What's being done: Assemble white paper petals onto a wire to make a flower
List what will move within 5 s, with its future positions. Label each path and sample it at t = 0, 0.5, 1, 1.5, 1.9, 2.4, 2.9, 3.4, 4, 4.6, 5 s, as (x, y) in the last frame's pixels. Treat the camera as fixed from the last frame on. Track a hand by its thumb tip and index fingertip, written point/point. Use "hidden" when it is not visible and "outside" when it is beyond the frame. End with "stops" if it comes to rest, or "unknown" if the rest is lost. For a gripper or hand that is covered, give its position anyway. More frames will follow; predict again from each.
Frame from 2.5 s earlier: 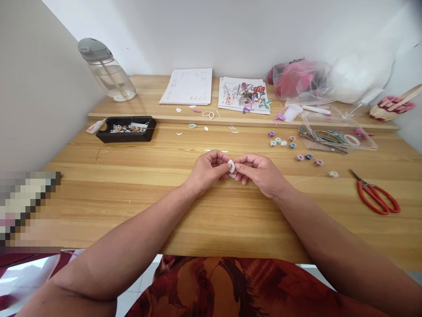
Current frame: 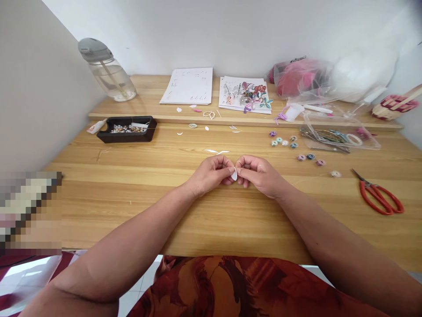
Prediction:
white paper petal cutout: (234, 174) (235, 172) (235, 168) (236, 168) (237, 168) (237, 168) (249, 189) (247, 184) (237, 165) stops
thin white paper strip: hidden hidden hidden (252, 162) (258, 164) (258, 163) (254, 158) (242, 153) stops
left hand: (238, 169)/(233, 171) (240, 167)/(233, 169) (241, 171)/(234, 166) (241, 171)/(233, 167) (240, 171)/(235, 167) (241, 171)/(237, 167) (252, 190)/(249, 187) (250, 186)/(247, 183) (241, 166)/(234, 162) stops
right hand: (233, 171)/(239, 173) (234, 168)/(240, 171) (235, 164)/(240, 168) (249, 159)/(253, 161) (257, 161)/(259, 164) (258, 160)/(259, 163) (256, 157)/(256, 159) (249, 151)/(249, 154) (237, 163)/(234, 163) (235, 166)/(233, 166) (235, 166)/(237, 168)

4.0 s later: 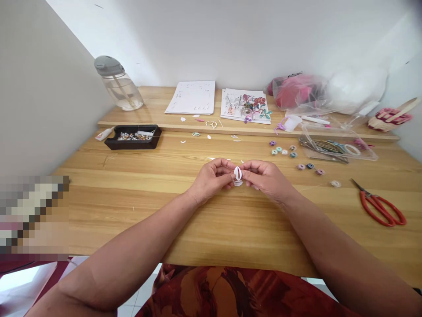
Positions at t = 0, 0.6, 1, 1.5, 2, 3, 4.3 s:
right hand: (238, 171)/(235, 172) (236, 174)/(234, 174) (237, 175)/(238, 176) (237, 177)/(240, 179) (238, 176)/(241, 181) (238, 171)/(242, 175) (239, 175)/(238, 175)

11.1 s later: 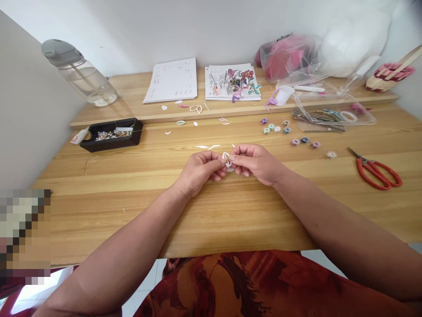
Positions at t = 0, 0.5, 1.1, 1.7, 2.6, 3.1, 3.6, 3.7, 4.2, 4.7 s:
white paper petal cutout: (227, 159) (225, 157) (227, 156) (225, 156) (228, 156) (227, 156) (226, 163) (226, 164) (225, 168) (225, 169)

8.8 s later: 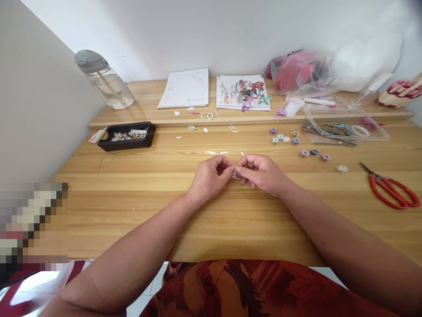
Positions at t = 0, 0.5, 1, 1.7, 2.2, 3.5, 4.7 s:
white paper petal cutout: (234, 168) (234, 169) (234, 169) (234, 166) (235, 165) (238, 168) (224, 165)
left hand: (235, 168)/(232, 171) (234, 169)/(231, 172) (235, 166)/(233, 166) (238, 166)/(233, 165) (238, 167)/(233, 165) (242, 170)/(237, 161) (223, 165)/(225, 162)
right hand: (233, 168)/(240, 172) (233, 170)/(239, 174) (234, 168)/(239, 171) (237, 162)/(240, 166) (236, 163)/(239, 165) (235, 166)/(241, 169) (253, 151)/(254, 155)

